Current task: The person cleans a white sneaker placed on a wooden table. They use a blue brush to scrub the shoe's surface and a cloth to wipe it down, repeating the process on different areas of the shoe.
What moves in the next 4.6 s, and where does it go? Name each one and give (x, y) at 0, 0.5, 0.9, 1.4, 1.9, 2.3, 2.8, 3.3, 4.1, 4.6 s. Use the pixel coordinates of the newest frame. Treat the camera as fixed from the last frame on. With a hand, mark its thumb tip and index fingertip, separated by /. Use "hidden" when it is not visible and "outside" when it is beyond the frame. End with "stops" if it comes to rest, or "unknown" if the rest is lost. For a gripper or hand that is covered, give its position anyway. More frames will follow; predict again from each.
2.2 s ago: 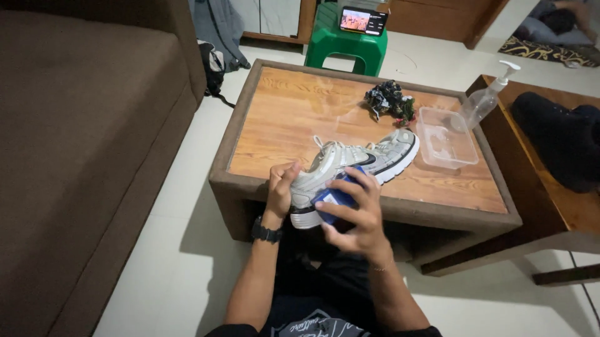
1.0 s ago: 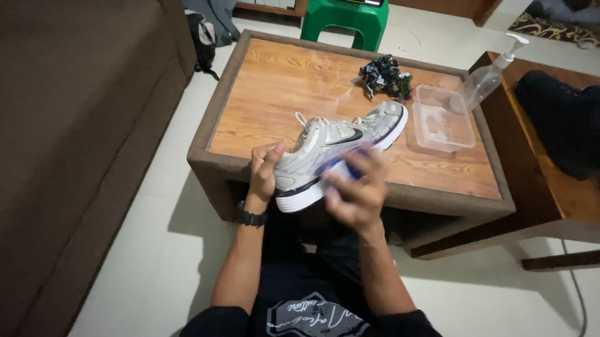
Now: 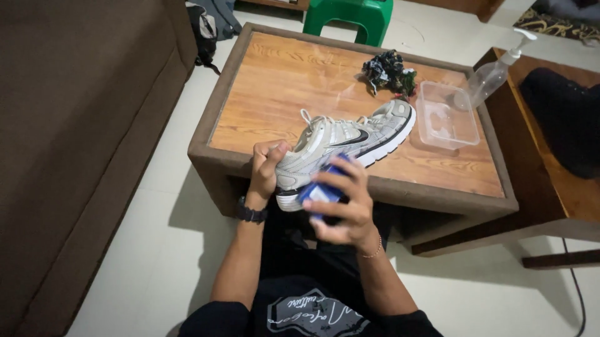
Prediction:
white and silver sneaker: (343, 148) (343, 148) (341, 144) (339, 142) (341, 141) (340, 146) (333, 136) (332, 130) stops
blue shoe brush: (326, 185) (328, 186) (341, 171) (339, 167) (341, 168) (384, 128) (397, 111) (386, 130) stops
dark patterned cloth: (388, 74) (388, 74) (388, 74) (388, 74) (388, 74) (388, 74) (388, 74) (388, 74) (380, 66) (379, 65)
clear plastic container: (446, 115) (446, 115) (446, 115) (446, 115) (446, 115) (446, 115) (446, 115) (446, 115) (439, 103) (420, 105)
right hand: (309, 214)/(305, 200) (307, 210)/(305, 196) (312, 199)/(311, 183) (314, 198)/(312, 183) (319, 199)/(316, 183) (364, 148)/(361, 126) (393, 107)/(399, 97) (394, 72)/(407, 61) (368, 68)/(387, 60) (366, 66)/(382, 56)

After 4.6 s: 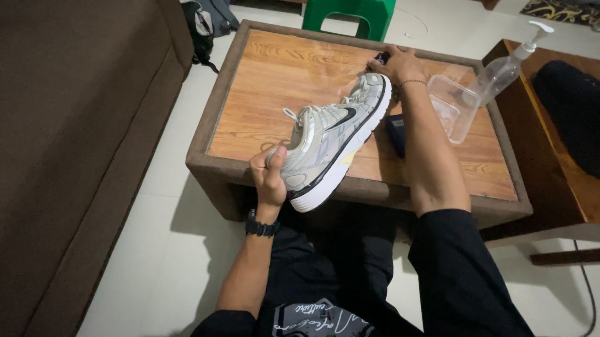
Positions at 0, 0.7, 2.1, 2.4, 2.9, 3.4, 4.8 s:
white and silver sneaker: (336, 136) (335, 137) (320, 131) (329, 125) (326, 134) (334, 136) (338, 138)
dark patterned cloth: (383, 61) (418, 30) (316, 145) (316, 154) (330, 165) (330, 177) (328, 242)
right hand: (369, 62)/(385, 50) (411, 34)/(414, 3) (330, 165)/(312, 136) (304, 177)/(303, 154) (334, 184)/(327, 168) (326, 201)/(321, 184) (342, 261)/(321, 244)

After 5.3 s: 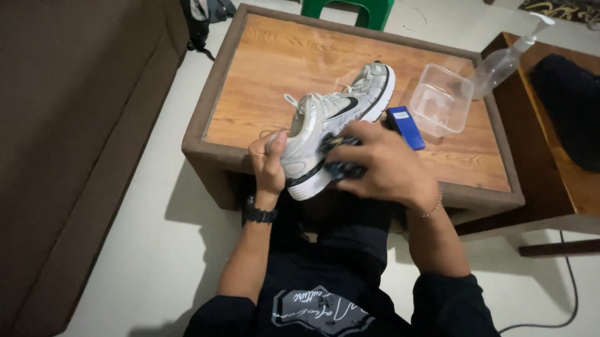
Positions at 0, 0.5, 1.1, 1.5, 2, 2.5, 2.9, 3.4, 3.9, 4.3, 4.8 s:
blue shoe brush: (406, 128) (406, 128) (406, 128) (406, 128) (410, 120) (413, 127) (412, 124) (403, 121) (336, 159) (326, 173) (342, 160)
dark patterned cloth: (343, 156) (366, 163) (379, 54) (395, 59) stops
clear plastic container: (442, 99) (442, 99) (442, 99) (442, 99) (442, 99) (442, 99) (452, 91) stops
right hand: (342, 184)/(331, 158) (383, 187)/(358, 170) (382, 57)/(380, 46) (394, 95)/(408, 78) (398, 132)/(407, 114) (409, 125)/(420, 111) (403, 127)/(413, 114) (398, 127)/(399, 107) (330, 192)/(307, 179) (310, 211)/(296, 189) (326, 197)/(310, 174)

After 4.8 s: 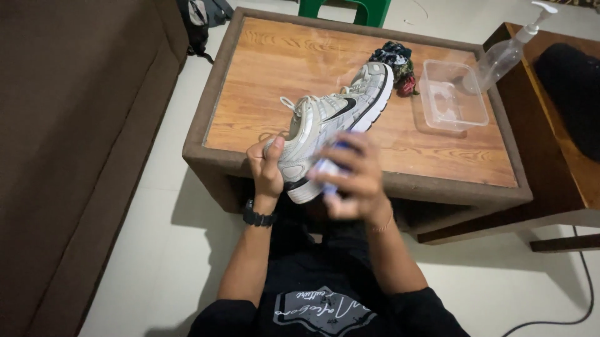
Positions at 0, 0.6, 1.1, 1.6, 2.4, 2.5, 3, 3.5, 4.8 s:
blue shoe brush: (336, 166) (332, 154) (330, 164) (335, 153) (340, 152) (343, 150) (345, 155) (325, 171) (349, 154)
right hand: (323, 202)/(307, 179) (315, 194)/(302, 173) (316, 191)/(304, 172) (328, 200)/(311, 180) (327, 190)/(318, 171) (326, 184)/(319, 165) (324, 190)/(318, 173) (315, 205)/(306, 191) (325, 191)/(319, 174)

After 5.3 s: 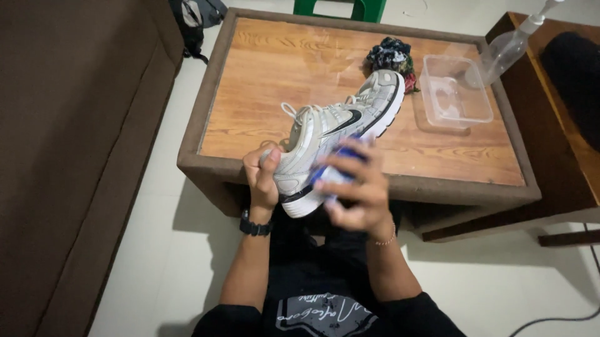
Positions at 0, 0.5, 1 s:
blue shoe brush: (337, 168) (328, 180) (342, 162)
right hand: (319, 209)/(312, 192) (312, 218)/(303, 203) (319, 202)/(312, 185)

